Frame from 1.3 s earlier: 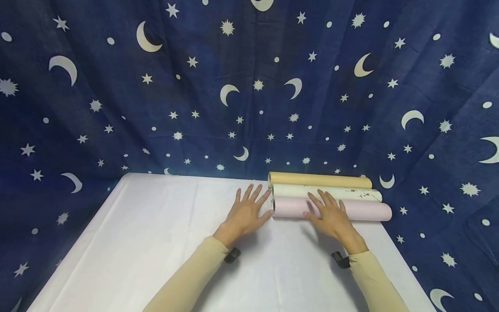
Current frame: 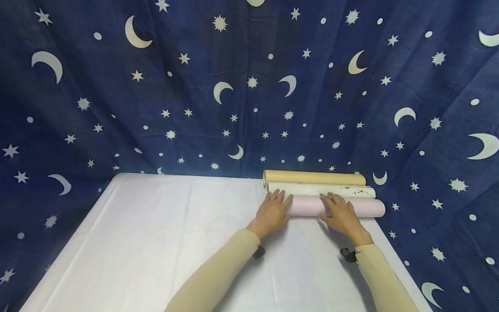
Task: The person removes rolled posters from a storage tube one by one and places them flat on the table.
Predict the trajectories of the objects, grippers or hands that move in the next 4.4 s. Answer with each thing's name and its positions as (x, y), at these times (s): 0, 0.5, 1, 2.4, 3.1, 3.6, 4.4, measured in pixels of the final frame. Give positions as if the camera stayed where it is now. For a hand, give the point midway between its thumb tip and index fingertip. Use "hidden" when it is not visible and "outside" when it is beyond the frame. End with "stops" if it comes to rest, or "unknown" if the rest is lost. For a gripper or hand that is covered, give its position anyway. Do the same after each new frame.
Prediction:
pink storage tube: (326, 206) (326, 209) (327, 212) (309, 213) (289, 218) (275, 222) (272, 225)
left hand: (293, 206) (294, 209) (293, 208) (265, 215) (242, 220) (230, 226) (225, 222)
right hand: (323, 206) (324, 209) (329, 212) (306, 216) (284, 219) (273, 225) (267, 226)

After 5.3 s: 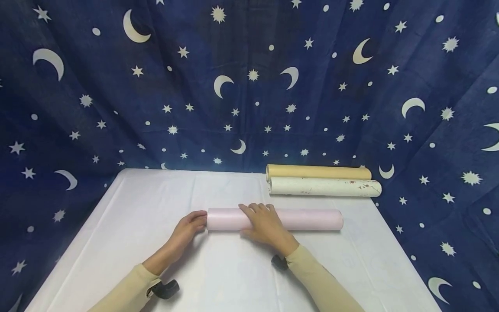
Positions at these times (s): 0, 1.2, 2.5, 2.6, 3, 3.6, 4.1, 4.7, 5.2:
pink storage tube: (274, 219) (276, 221) (275, 220) (274, 221) (274, 220) (275, 220) (278, 217) (289, 220) (296, 221)
left hand: (207, 216) (212, 218) (202, 220) (201, 220) (204, 220) (203, 219) (202, 217) (198, 217) (194, 217)
right hand: (241, 219) (242, 221) (242, 221) (242, 221) (243, 221) (245, 221) (247, 219) (258, 220) (265, 222)

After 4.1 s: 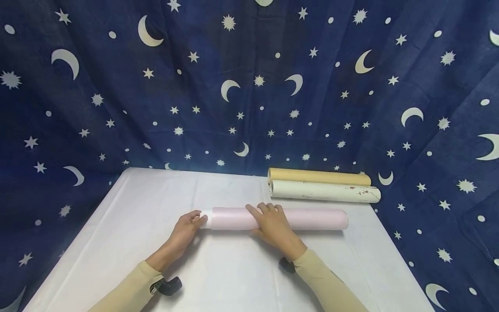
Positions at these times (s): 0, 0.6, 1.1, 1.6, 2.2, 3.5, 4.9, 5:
pink storage tube: (280, 218) (290, 222) (298, 223) (304, 220) (313, 223) (323, 224) (332, 208) (332, 208)
glossy poster with two photos: (206, 219) (209, 219) (211, 220) (213, 217) (215, 218) (213, 217) (199, 202) (199, 202)
left hand: (206, 217) (202, 217) (198, 216) (193, 214) (190, 212) (172, 210) (147, 204) (148, 204)
right hand: (250, 220) (260, 221) (267, 223) (273, 220) (283, 220) (295, 221) (308, 208) (308, 208)

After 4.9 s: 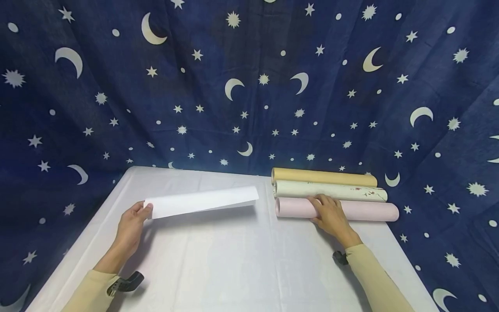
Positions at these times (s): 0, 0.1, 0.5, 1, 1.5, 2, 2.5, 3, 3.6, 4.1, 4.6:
glossy poster with two photos: (202, 202) (202, 201) (206, 202) (210, 202) (224, 206) (235, 211) (237, 210) (242, 212) (251, 219) (249, 218) (252, 189)
left hand: (150, 203) (151, 203) (154, 203) (159, 202) (172, 202) (192, 201) (199, 201) (204, 199) (204, 197) (196, 185) (208, 190)
right hand: (312, 209) (312, 209) (313, 208) (312, 208) (301, 203) (277, 216) (274, 222) (279, 220) (287, 213) (285, 215) (286, 201)

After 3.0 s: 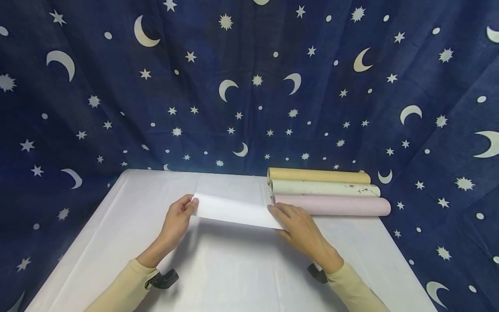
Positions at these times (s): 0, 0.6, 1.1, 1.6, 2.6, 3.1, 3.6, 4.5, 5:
glossy poster with two photos: (238, 211) (247, 218) (245, 217) (248, 189) (242, 188) (242, 194) (245, 202) (247, 205) (247, 207)
left hand: (200, 200) (200, 198) (191, 186) (204, 190) (211, 195) (212, 200) (213, 203) (209, 204) (211, 209)
right hand: (274, 219) (282, 212) (281, 214) (281, 200) (279, 199) (279, 207) (273, 208) (282, 206) (282, 209)

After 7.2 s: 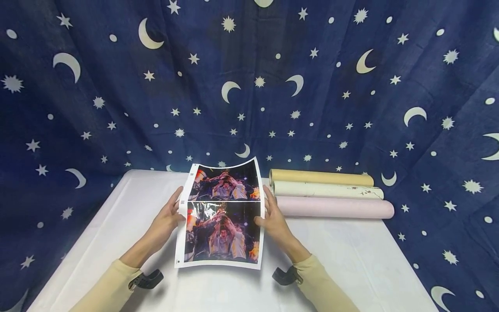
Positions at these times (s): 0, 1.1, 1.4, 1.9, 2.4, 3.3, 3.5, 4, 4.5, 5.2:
glossy poster with two photos: (222, 205) (191, 206) (181, 205) (167, 207) (156, 206) (152, 207) stops
left hand: (184, 204) (155, 200) (146, 201) (133, 203) (119, 205) (124, 184) (127, 180) (155, 183) (188, 195) (228, 202)
right hand: (261, 202) (228, 201) (217, 201) (203, 202) (193, 208) (194, 204) (197, 202) (218, 200) (248, 202) (288, 197)

